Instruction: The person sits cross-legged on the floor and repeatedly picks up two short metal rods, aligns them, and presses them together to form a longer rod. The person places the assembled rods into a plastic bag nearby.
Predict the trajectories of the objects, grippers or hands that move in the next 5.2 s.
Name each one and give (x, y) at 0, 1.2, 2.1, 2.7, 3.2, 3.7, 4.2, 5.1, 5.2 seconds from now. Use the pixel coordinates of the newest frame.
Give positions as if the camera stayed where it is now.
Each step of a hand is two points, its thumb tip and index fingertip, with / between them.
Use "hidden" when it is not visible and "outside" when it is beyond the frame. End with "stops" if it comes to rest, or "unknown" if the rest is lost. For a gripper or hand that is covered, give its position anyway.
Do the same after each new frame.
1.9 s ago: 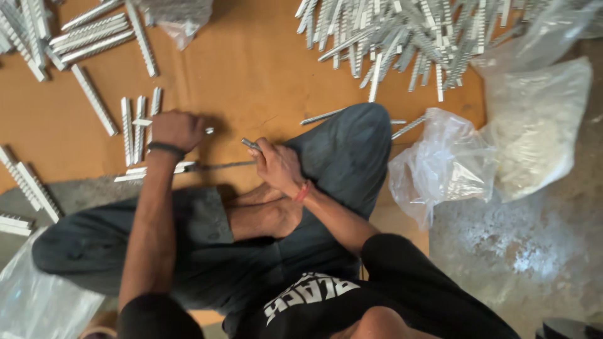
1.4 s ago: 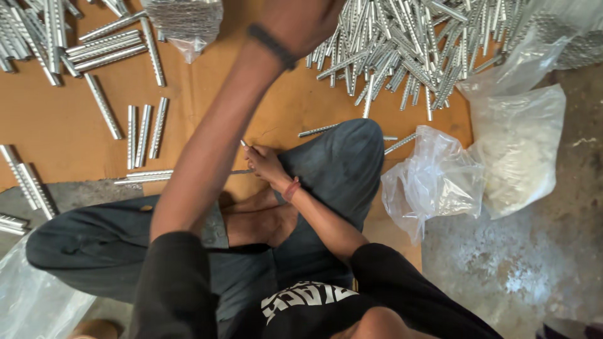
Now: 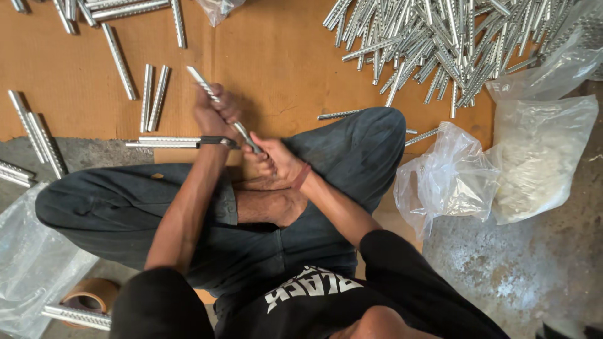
short dark metal rod tool: (257, 151) (249, 133) (261, 148) (270, 163) (256, 145) (254, 136) (254, 136) (256, 145) (254, 147)
perforated silver rod: (159, 98) (206, 94) (230, 100) hidden hidden hidden hidden hidden hidden
perforated silver rod: (147, 98) (147, 98) (147, 98) (147, 98) (161, 96) (218, 97) (228, 96) hidden hidden
perforated silver rod: (119, 61) (119, 61) (119, 61) (119, 61) (119, 61) (119, 61) (119, 61) (119, 61) (174, 58)
left hand: (191, 83)/(213, 93) (188, 72)/(189, 70) (210, 78)/(223, 82) outside (159, 78)/(154, 76) (206, 83)/(206, 80) (218, 85)/(229, 86) outside (195, 46)/(167, 41)
right hand: (252, 136)/(252, 152) (247, 131)/(249, 143) (256, 129)/(253, 144) (255, 134)/(257, 145) (252, 127)/(250, 143) (248, 132)/(251, 143) (251, 133)/(253, 137) (254, 130)/(254, 145) (251, 128)/(246, 144)

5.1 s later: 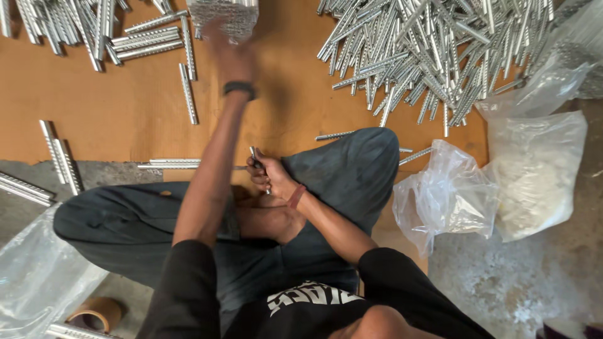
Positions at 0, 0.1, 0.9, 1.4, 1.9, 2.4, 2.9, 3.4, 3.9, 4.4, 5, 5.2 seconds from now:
short dark metal rod tool: (259, 167) (257, 168) (255, 153) (262, 168) (262, 165) (260, 166) (251, 162) (264, 146) (262, 157) (249, 153) (259, 148) (255, 150)
perforated silver rod: (188, 93) (186, 90) (220, 119) (234, 119) hidden hidden hidden hidden hidden hidden hidden hidden
perforated silver rod: (179, 161) (179, 161) (179, 161) (179, 161) (179, 161) (198, 149) (219, 129) (225, 123) (229, 128) (221, 125) hidden hidden
left hand: (254, 36)/(224, 17) (205, 80)/(181, 77) (215, 109)/(220, 116) (216, 109)/(227, 109) unknown
right hand: (257, 152)/(257, 166) (254, 151)/(249, 165) (252, 154)/(256, 159) (259, 153)/(256, 167) (260, 151)/(257, 165) (258, 152)/(252, 163) (247, 162)/(249, 169) (261, 148)/(262, 155) (261, 157)/(267, 159) (251, 153)/(252, 163) (256, 147)/(259, 159) (254, 149)/(257, 161)

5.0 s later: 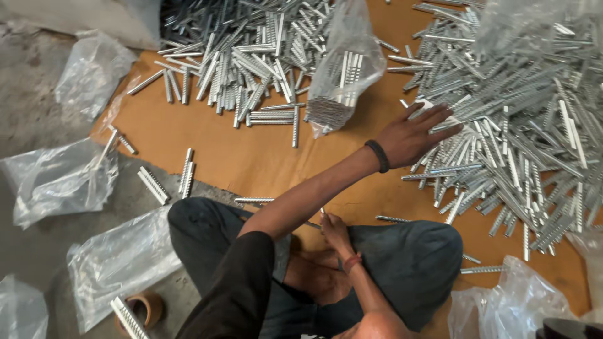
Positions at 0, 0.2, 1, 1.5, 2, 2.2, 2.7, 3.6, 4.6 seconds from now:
short dark metal rod tool: (325, 216) (322, 215) (317, 221) (316, 219) (315, 221) (312, 227) (321, 237) (320, 223) (324, 227)
perforated silver rod: (255, 201) (255, 201) (297, 186) (291, 189) (294, 193) (300, 190) hidden hidden hidden
perforated silver rod: hidden hidden hidden (293, 159) (293, 159) (293, 159) (293, 159) (312, 181) hidden
left hand: (417, 150)/(428, 138) (317, 185)/(326, 170) (291, 175)/(300, 176) (281, 180)/(287, 180) (282, 182)/(290, 182) (292, 179)/(299, 186) (367, 138)/(371, 128) (307, 177)/(307, 176) (228, 131)/(210, 129)
right hand: (323, 214)/(322, 225) (321, 214)/(321, 226) (313, 219)/(308, 220) (314, 221)/(317, 222) (313, 222)/(317, 224) (313, 223)/(310, 232) (324, 223)/(319, 233) (318, 220)/(320, 227) (328, 217)/(321, 225)

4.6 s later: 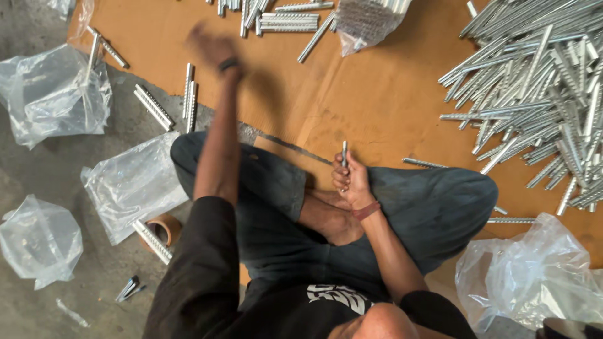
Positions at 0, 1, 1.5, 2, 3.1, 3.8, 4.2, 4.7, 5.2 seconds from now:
short dark metal rod tool: (344, 162) (322, 159) (332, 161) (336, 185) hidden (335, 155) (331, 166) (334, 151) (339, 155)
perforated silver rod: (187, 90) (295, 114) (325, 124) hidden hidden hidden hidden hidden hidden
perforated silver rod: (192, 107) (192, 107) (192, 107) (192, 107) (318, 125) hidden hidden hidden hidden
perforated silver rod: (317, 38) (317, 38) (317, 38) (317, 38) (317, 38) (317, 38) (317, 38) (332, 111) (322, 113)
left hand: (233, 37)/(211, 33) (287, 98)/(294, 105) (315, 114)/(323, 126) (392, 72)/(401, 62) (309, 111)/(315, 118) (484, 67)/(491, 51) (317, 43)/(309, 33) (323, 102)/(329, 105) (306, 97)/(319, 109)
right hand: (349, 152)/(341, 161) (322, 162)/(322, 170) (330, 159)/(328, 167) (335, 163)/(334, 173) (322, 166)/(321, 167) (334, 153)/(327, 164) (336, 150)/(329, 162) (334, 153)/(330, 162) (338, 159)/(338, 160)

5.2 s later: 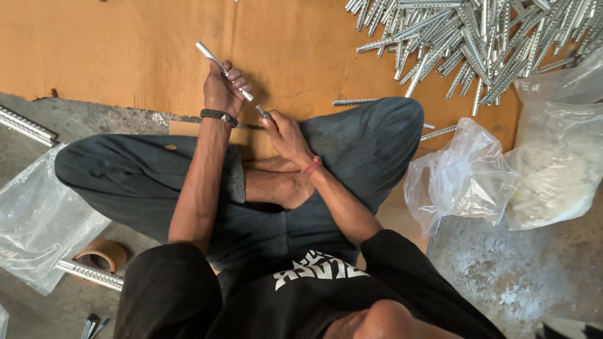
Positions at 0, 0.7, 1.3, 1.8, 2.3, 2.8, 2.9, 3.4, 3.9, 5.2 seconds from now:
short dark metal rod tool: (265, 115) (269, 133) (265, 129) (265, 129) (269, 129) (258, 125) (261, 124) (265, 134) (270, 123) (266, 132)
perforated silver rod: (224, 72) (228, 59) hidden hidden hidden hidden hidden hidden hidden hidden
perforated silver rod: hidden hidden hidden (192, 50) (191, 83) (223, 87) (224, 86) (229, 74) hidden hidden
perforated silver rod: hidden hidden hidden hidden (192, 95) (192, 95) (192, 95) (192, 95) hidden (232, 90)
left hand: (209, 59)/(228, 69) (213, 53)/(227, 70) outside (212, 68)/(177, 34) (201, 87)/(177, 75) (215, 75)/(220, 75) (218, 76)/(225, 77) (215, 57)/(229, 70) unknown
right hand: (265, 119)/(266, 120) (272, 123)/(271, 138) (266, 117)/(260, 128) (265, 118)/(259, 129) (268, 116)/(262, 127) (251, 126)/(260, 131) (256, 125)/(263, 129) (269, 123)/(270, 138) (273, 114)/(266, 126) (264, 121)/(265, 133)

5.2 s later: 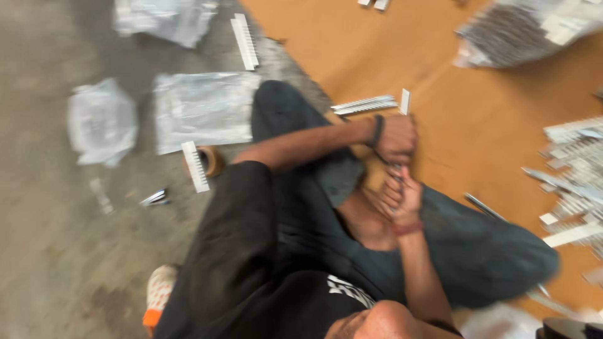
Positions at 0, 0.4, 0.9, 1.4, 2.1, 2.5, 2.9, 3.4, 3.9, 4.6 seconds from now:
short dark metal rod tool: (399, 176) (387, 162) (391, 166) (412, 163) (396, 175) (390, 179) (387, 182) (403, 164) (410, 172) (438, 176)
perforated silver rod: (402, 127) (541, 134) hidden hidden hidden hidden hidden hidden hidden hidden
perforated silver rod: (362, 103) (362, 103) (367, 107) (402, 119) (397, 135) (421, 120) hidden hidden hidden hidden
perforated silver rod: (367, 108) (367, 108) (367, 108) (367, 108) (367, 108) (367, 108) (367, 108) (404, 123) (417, 127) (430, 139)
left hand: (403, 154)/(394, 142) (527, 183)/(516, 168) (388, 98)/(387, 89) (409, 107)/(416, 109) (395, 112)/(400, 119) (431, 100)/(435, 108) (559, 138)/(564, 127) (408, 109)/(402, 107) (414, 97)/(422, 104) (438, 153)/(428, 153)
right hand: (403, 167)/(397, 177) (386, 163)/(384, 166) (387, 166)/(387, 176) (406, 165)/(401, 175) (394, 170)/(394, 177) (400, 174)/(389, 185) (400, 168)/(389, 180) (403, 166)/(392, 175) (407, 171)/(400, 181) (435, 173)/(438, 174)

